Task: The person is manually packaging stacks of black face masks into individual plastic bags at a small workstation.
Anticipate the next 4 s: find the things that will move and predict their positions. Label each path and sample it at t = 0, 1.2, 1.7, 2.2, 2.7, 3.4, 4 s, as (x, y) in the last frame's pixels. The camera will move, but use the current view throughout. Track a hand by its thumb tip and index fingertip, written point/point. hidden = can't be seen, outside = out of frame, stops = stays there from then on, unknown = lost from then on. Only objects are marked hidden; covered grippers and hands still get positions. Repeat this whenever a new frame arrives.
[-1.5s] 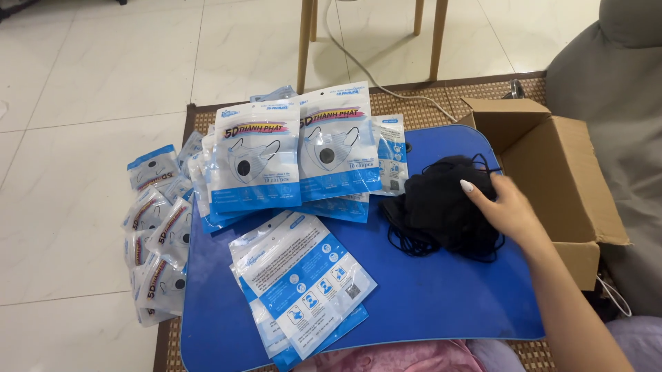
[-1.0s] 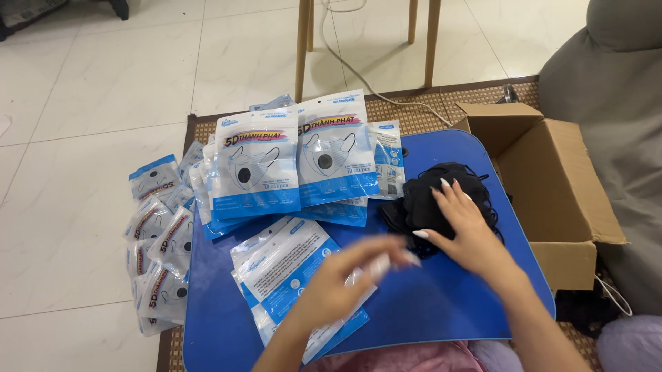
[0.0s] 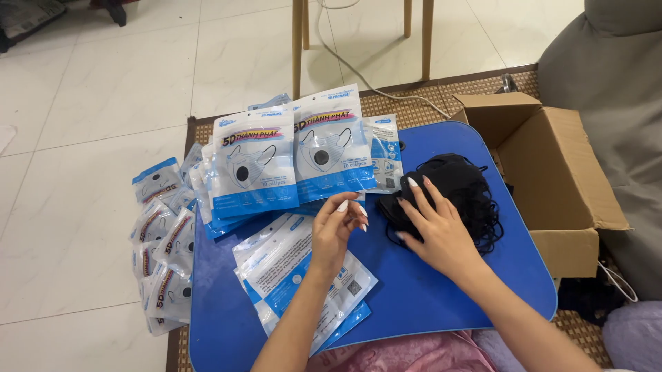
stack of black face masks: (395, 215) (387, 234) (463, 195) (366, 218) (362, 214) (363, 213) (367, 219)
left hand: (343, 205)/(358, 192) (392, 233)/(378, 195) (367, 223)/(369, 202) (346, 217)/(361, 210) (339, 213)/(353, 208) (340, 214)/(353, 206) (350, 211)/(364, 206)
right hand: (401, 231)/(400, 200) (389, 246)/(388, 215) (450, 205)/(458, 182) (403, 236)/(393, 216) (428, 219)/(443, 178) (478, 180)/(469, 157) (441, 194)/(439, 181)

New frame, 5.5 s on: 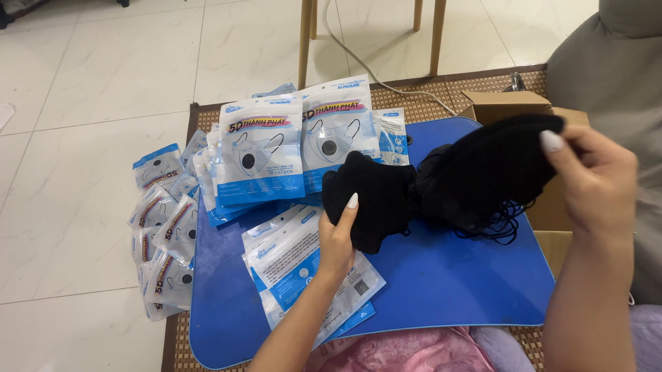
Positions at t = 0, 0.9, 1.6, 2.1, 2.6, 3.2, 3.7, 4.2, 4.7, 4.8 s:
left hand: (354, 203)/(359, 189) (365, 210)/(363, 195) (349, 227)/(360, 222) (363, 230)/(370, 224) (353, 211)/(366, 216) (348, 218)/(364, 203) (343, 221)/(361, 199) (349, 217)/(360, 198) (357, 219)/(370, 198) (358, 218)/(371, 197)
right hand: (547, 144)/(547, 133) (381, 205)/(386, 158) (372, 243)/(370, 193) (382, 241)/(373, 191) (484, 183)/(508, 156) (395, 213)/(379, 206) (371, 228)/(372, 197) (439, 186)/(465, 163) (375, 221)/(376, 190) (370, 225)/(379, 187)

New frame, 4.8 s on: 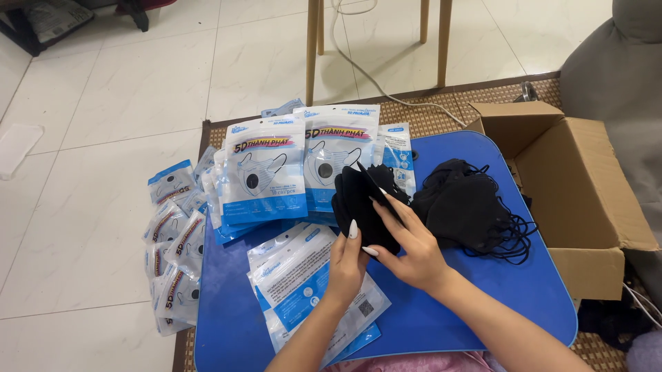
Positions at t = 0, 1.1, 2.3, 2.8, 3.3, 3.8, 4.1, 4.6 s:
left hand: (356, 232)/(370, 211) (346, 226)/(359, 202) (353, 232)/(375, 218) (352, 228)/(367, 213) (346, 225)/(361, 209) (342, 229)/(366, 212) (359, 232)/(362, 211) (354, 228)/(368, 220)
right hand: (366, 240)/(374, 203) (397, 218)/(365, 220) (369, 236)/(377, 196) (427, 204)/(438, 182) (370, 229)/(370, 204) (366, 241)/(375, 198) (381, 226)/(379, 200) (376, 232)/(376, 197)

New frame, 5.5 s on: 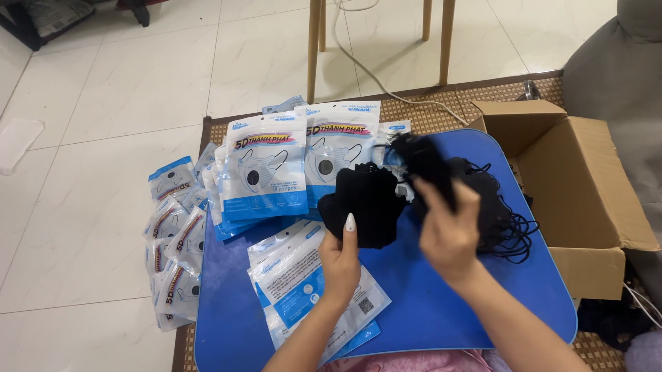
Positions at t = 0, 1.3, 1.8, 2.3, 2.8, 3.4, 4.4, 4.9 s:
left hand: (347, 228)/(359, 218) (351, 239)/(372, 218) (350, 229)/(366, 202) (332, 226)/(348, 201) (351, 235)/(357, 211) (359, 231)/(352, 202) (350, 221)/(355, 202) (338, 227)/(343, 209)
right hand: (439, 198)/(417, 183) (363, 248)/(388, 190) (396, 220)/(392, 189) (440, 198)/(433, 194) (365, 238)/(364, 212) (373, 237)/(371, 205) (391, 223)/(386, 188) (425, 203)/(405, 190)

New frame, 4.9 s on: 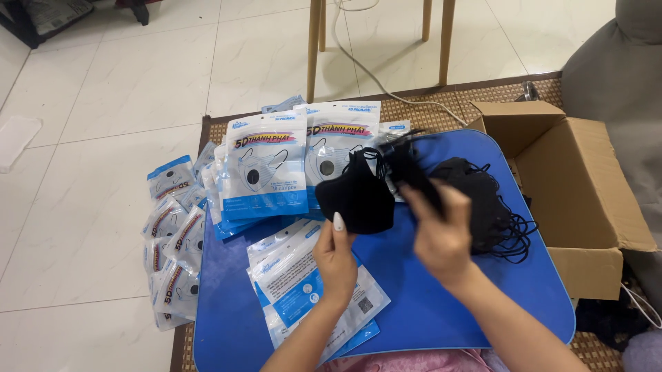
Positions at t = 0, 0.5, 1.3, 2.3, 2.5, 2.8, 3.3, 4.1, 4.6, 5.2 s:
stack of black face masks: (370, 196) (375, 197) (379, 200) (384, 204) (407, 186) (379, 205) (361, 200) (380, 225) (345, 217) (368, 238)
left hand: (338, 226)/(343, 208) (360, 222)/(366, 205) (354, 225)/(359, 210) (358, 222)/(366, 219) (344, 218)/(355, 221) (364, 231)/(362, 228) (368, 249)/(342, 195) (379, 230)/(360, 206) (334, 234)/(336, 219) (340, 240)/(344, 238)
right hand: (426, 203)/(406, 190) (371, 234)/(379, 198) (407, 213)/(392, 198) (394, 221)/(386, 205) (436, 202)/(429, 195) (391, 229)/(385, 217) (367, 241)/(358, 236) (388, 237)/(388, 217) (397, 257)/(394, 217) (369, 275)/(365, 263)

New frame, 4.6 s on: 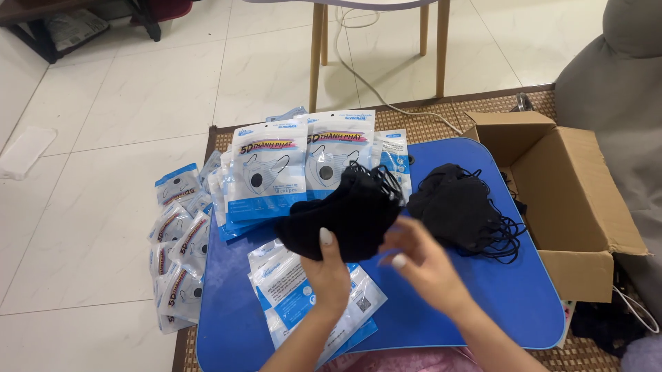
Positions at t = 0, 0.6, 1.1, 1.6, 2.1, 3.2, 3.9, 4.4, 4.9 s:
stack of black face masks: (343, 219) (366, 240) (368, 244) (379, 228) (384, 234) (419, 228) (371, 283) (399, 328) (381, 326)
blue and white plastic mask bag: (318, 287) (318, 287) (318, 287) (318, 287) (318, 287) (324, 303) (345, 339) (358, 346) (341, 341)
left hand: (332, 234)/(335, 222) (339, 241)/(343, 240) (318, 234)/(327, 231) (360, 246)/(354, 229) (358, 252)/(354, 224) (288, 282)/(288, 274) (342, 321)/(348, 319) (372, 348)/(377, 346) (352, 326)/(326, 312)
right hand: (393, 258)/(391, 220) (367, 277)/(363, 265) (366, 279)/(361, 262) (377, 262)/(383, 252) (389, 255)/(388, 248) (421, 247)/(418, 240) (399, 296)/(389, 285) (397, 342)/(392, 330) (372, 334)/(367, 326)

